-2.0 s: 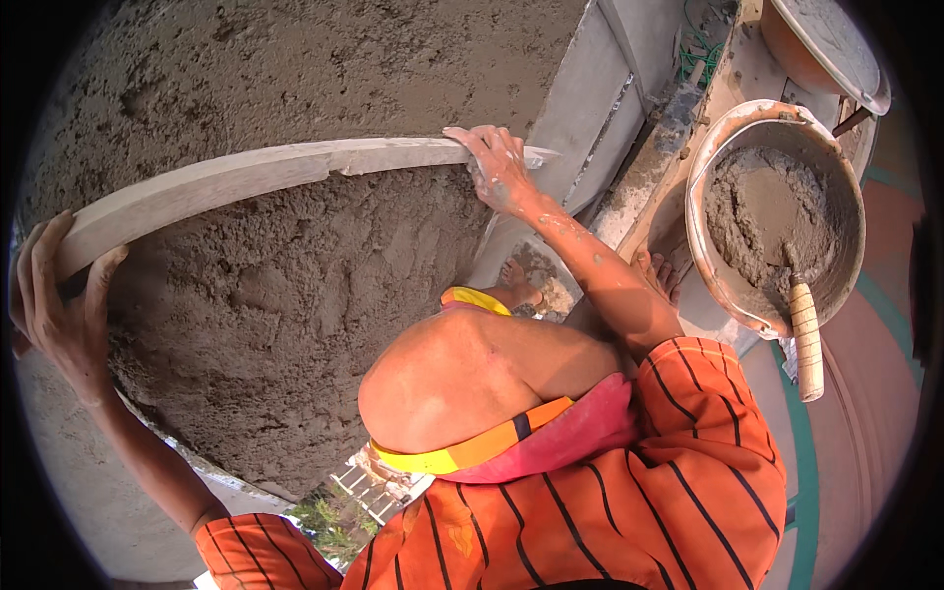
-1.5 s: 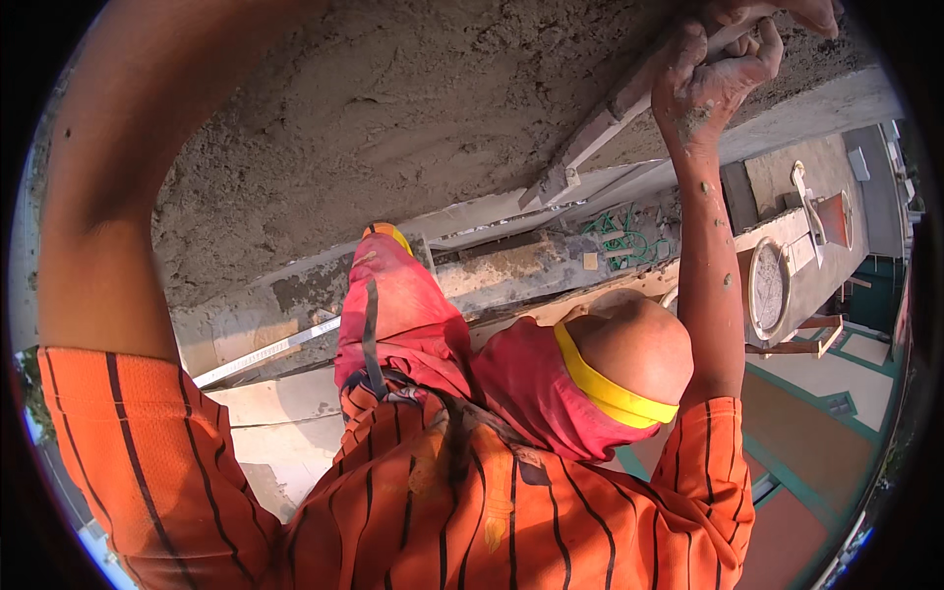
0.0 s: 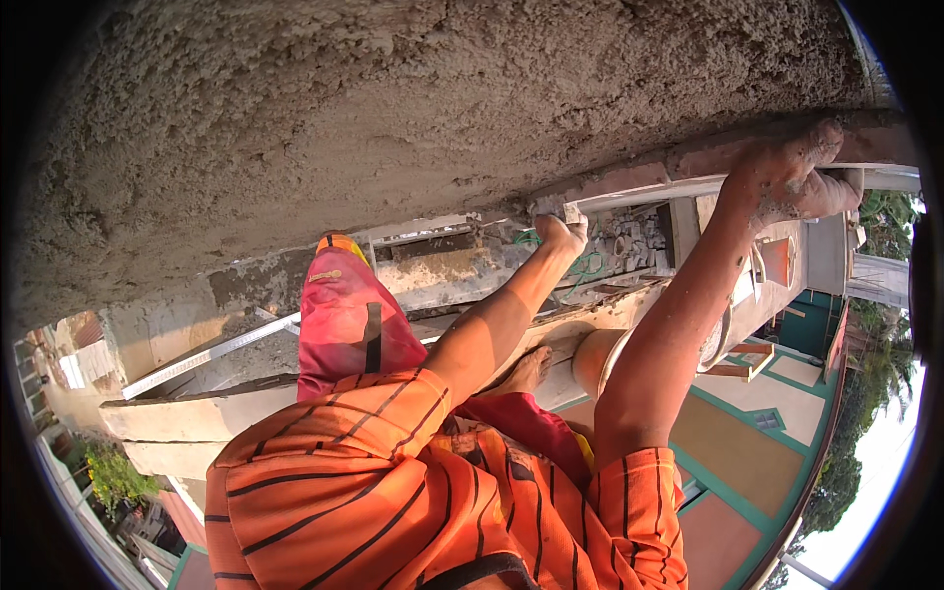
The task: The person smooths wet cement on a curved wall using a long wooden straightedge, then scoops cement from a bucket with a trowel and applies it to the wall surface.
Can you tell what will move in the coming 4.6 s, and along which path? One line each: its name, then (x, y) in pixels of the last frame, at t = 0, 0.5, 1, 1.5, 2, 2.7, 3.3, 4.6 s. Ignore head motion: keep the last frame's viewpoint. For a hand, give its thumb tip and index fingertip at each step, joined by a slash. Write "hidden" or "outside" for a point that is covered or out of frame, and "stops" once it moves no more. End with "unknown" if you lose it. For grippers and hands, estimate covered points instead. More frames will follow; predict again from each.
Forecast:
long wooden straightedge: (715, 161) (704, 151) (596, 113) (537, 120) (464, 127) (504, 130) (675, 172) (589, 139)
left hand: (542, 201)/(554, 193) (536, 205)/(545, 196) (479, 189)/(486, 189) (468, 196)/(474, 197) (466, 199)/(470, 197) (447, 212)/(453, 212) (552, 198)/(562, 197) (441, 222)/(450, 217)
right hand: (820, 128)/(821, 142) (774, 98)/(803, 128) (606, 118)/(635, 123) (507, 139)/(587, 127) (482, 151)/(534, 139) (521, 130)/(576, 128) (796, 152)/(818, 171) (620, 85)/(674, 91)

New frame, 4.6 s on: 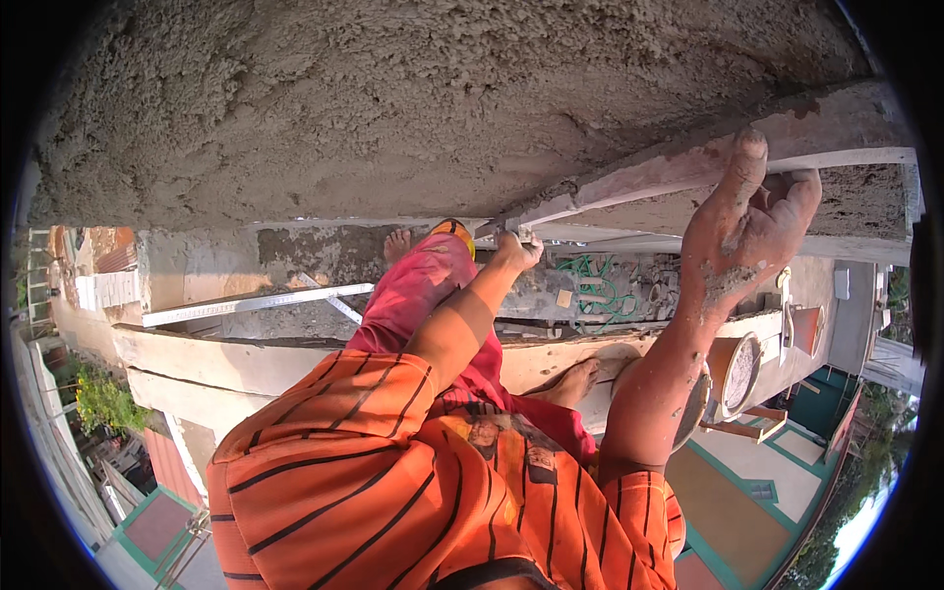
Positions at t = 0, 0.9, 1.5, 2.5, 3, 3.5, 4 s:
long wooden straightedge: (679, 170) (716, 185) (679, 176) (680, 153) (716, 135) (626, 138) (579, 114)
left hand: (513, 226)/(524, 222) (549, 225)/(556, 219) (530, 225)/(542, 219) (497, 229)/(504, 218) (506, 219)/(518, 210) (497, 228)/(510, 218) (457, 221)/(466, 215)
right hand: (754, 128)/(772, 139) (818, 118)/(876, 173) (774, 82)/(828, 110) (836, 42)/(834, 61) unknown

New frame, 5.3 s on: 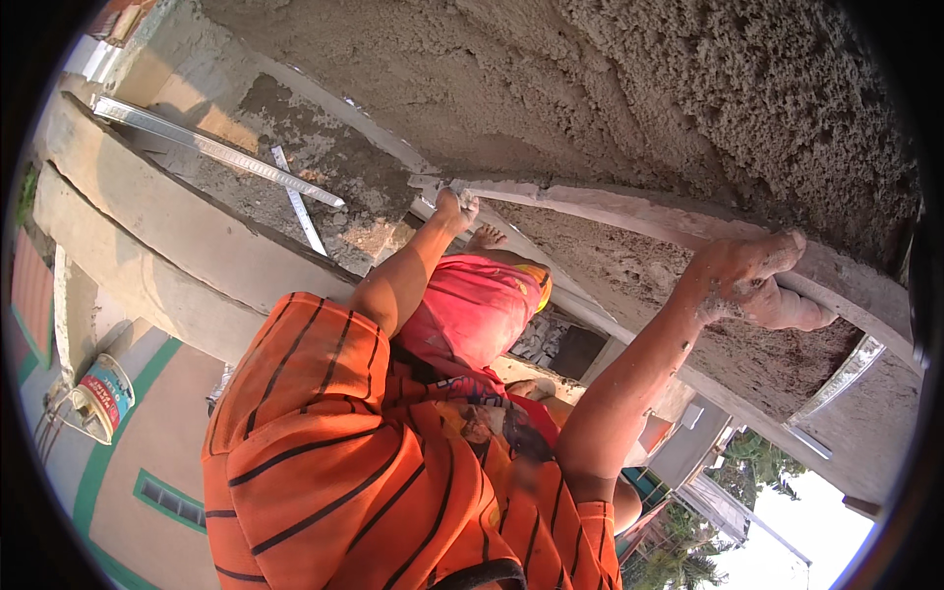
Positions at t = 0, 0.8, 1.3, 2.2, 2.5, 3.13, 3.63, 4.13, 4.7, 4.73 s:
long wooden straightedge: (667, 223) (668, 226) (640, 131) (669, 121) outside hidden outside (545, 3) outside outside
left hand: (453, 185)/(465, 187) (483, 192)/(499, 195) (420, 157)/(435, 154) (428, 161)/(443, 161) (364, 121)/(378, 116) outside (436, 3)/outside (508, 65)/(463, 37) (472, 28)/(415, 6) (467, 24)/(410, 3)
right hand: (823, 278)/(830, 291) (892, 291)/(898, 290) (806, 99)/(873, 193) unknown

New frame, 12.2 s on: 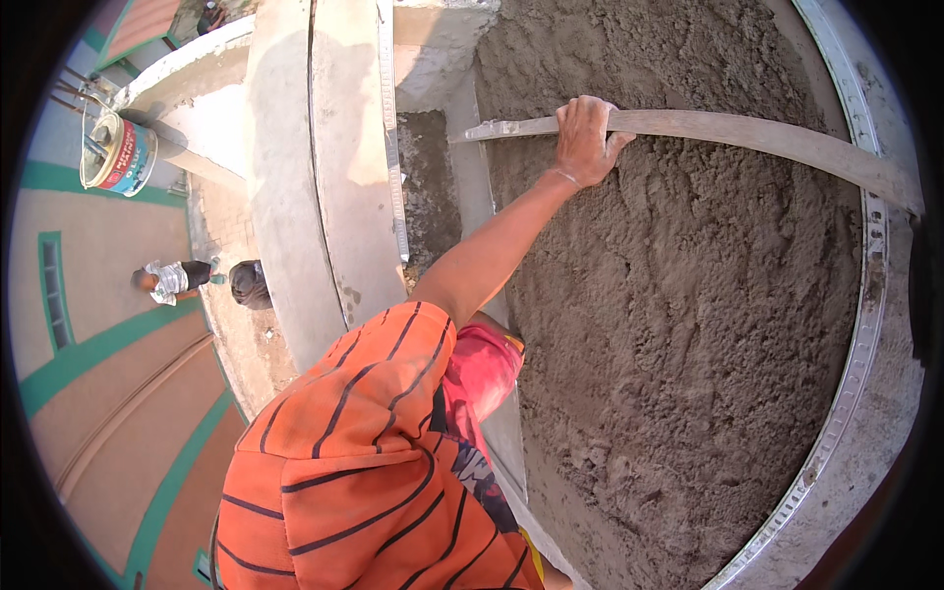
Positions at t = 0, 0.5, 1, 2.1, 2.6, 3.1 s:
long wooden straightedge: (637, 122) (641, 123) (634, 222) (553, 8) (596, 82) (601, 109)
left hand: (633, 132)/(612, 107) (631, 138)/(614, 111) (629, 240)/(613, 217) (547, 26)/(524, 17) (587, 96)/(569, 78) (595, 125)/(579, 117)

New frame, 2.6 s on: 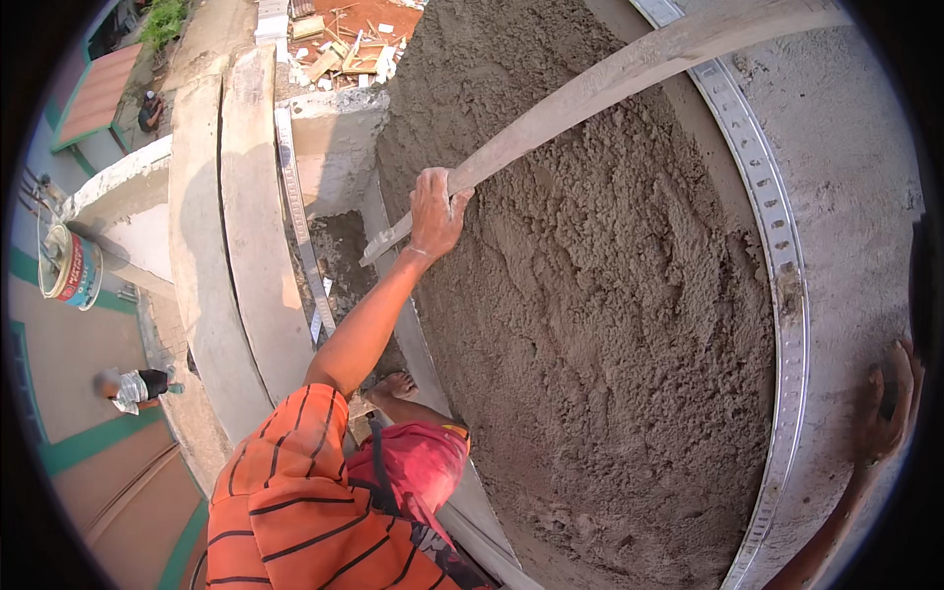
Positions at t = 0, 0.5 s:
long wooden straightedge: (475, 170) (484, 196)
left hand: (468, 187)/(450, 172) (480, 213)/(464, 208)

